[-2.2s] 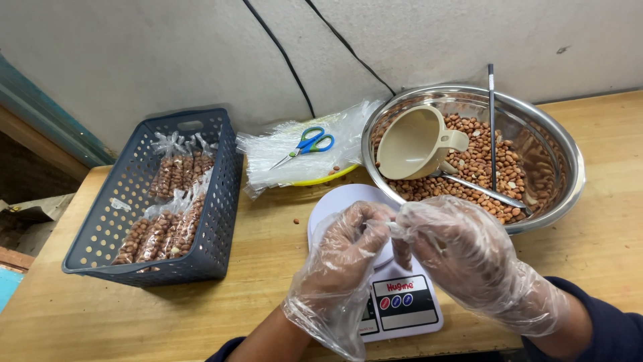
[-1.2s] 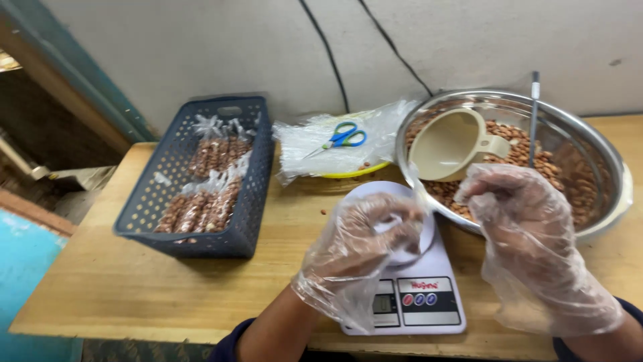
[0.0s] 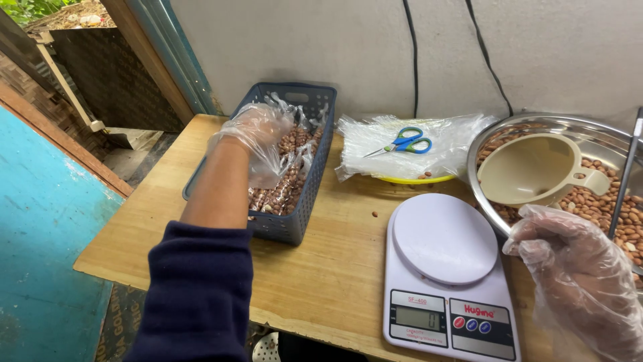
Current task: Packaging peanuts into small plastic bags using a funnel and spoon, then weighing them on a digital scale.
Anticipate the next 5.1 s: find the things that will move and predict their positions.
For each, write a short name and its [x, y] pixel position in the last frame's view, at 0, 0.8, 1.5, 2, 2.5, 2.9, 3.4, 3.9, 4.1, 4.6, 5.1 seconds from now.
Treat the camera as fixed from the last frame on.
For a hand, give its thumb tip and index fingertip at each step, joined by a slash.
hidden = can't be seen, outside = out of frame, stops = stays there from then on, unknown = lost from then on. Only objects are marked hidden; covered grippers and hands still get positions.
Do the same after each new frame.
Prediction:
long narrow clear plastic bag: hidden hidden [465, 129] [459, 115] [568, 84] [523, 216] [467, 266] [468, 284] [470, 285] [467, 286] [485, 294]
beige plastic funnel: [530, 171] [530, 171] [530, 171] [530, 171] [530, 171] [530, 171] [530, 171] [590, 154] outside outside [589, 177]
left hand: [290, 116]/[282, 126] [562, 267]/[548, 217] [540, 256]/[543, 233] [536, 247]/[541, 230] [481, 175]/[507, 189] [531, 244]/[541, 234] [500, 212]/[494, 215] [512, 236]/[496, 239] [511, 241]/[489, 244] [507, 242]/[492, 245] [533, 244]/[528, 239]
right hand: [530, 250]/[530, 227] outside [495, 123]/[492, 120] [525, 61]/[534, 81] outside [530, 335]/[549, 346] [533, 301]/[552, 271] [634, 183]/[637, 171] outside outside outside

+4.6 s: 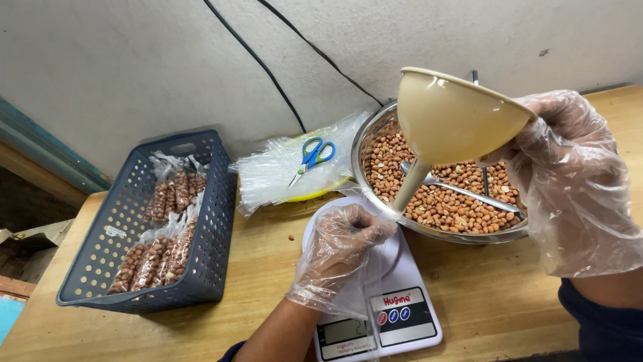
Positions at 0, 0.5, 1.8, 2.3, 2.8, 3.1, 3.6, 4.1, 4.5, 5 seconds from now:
long narrow clear plastic bag: [370, 282] [379, 286] [396, 265] [418, 285] [421, 282] [421, 273] [426, 294] [412, 283] [399, 282] [402, 284]
beige plastic funnel: [452, 121] [427, 150] [357, 156] [356, 162] [374, 166] [400, 178] [390, 171] [337, 165] [338, 160] [335, 156]
metal spoon: [462, 190] [462, 190] [476, 126] [456, 162] [463, 170] [478, 135] [461, 129] [461, 199] [465, 191] [457, 179]
left hand: [389, 228]/[380, 235] [399, 226]/[403, 219] [371, 207]/[376, 201] [374, 203]/[372, 202] [374, 207]/[369, 184] [376, 214]/[379, 204] [387, 219]/[382, 196] [358, 206]/[373, 192] [363, 207]/[377, 192] [361, 201]/[379, 194]
right hand: [525, 124]/[520, 115] [495, 146]/[489, 137] [520, 106]/[513, 107] [495, 135]/[484, 137] [491, 142]/[482, 147] [509, 124]/[503, 126] [550, 110]/[536, 105] [519, 139]/[511, 152] [493, 150]/[481, 155] [490, 146]/[486, 144]

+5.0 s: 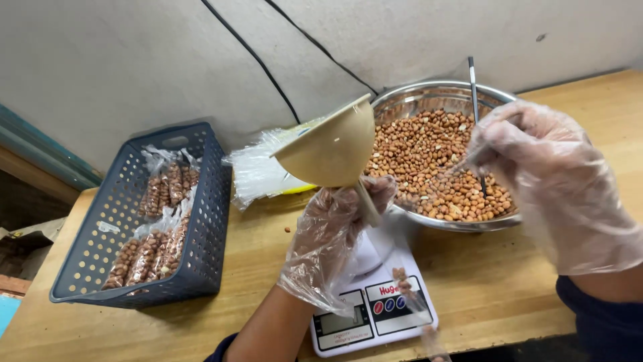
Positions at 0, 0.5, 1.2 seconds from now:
beige plastic funnel: [332, 149] [347, 153] [346, 153]
metal spoon: [457, 171] [472, 164] [468, 183]
left hand: [359, 195]/[377, 187] [360, 211]/[379, 175] [362, 206]/[380, 203]
right hand: [491, 136]/[487, 135] [530, 109]/[524, 124] [504, 139]/[490, 143]

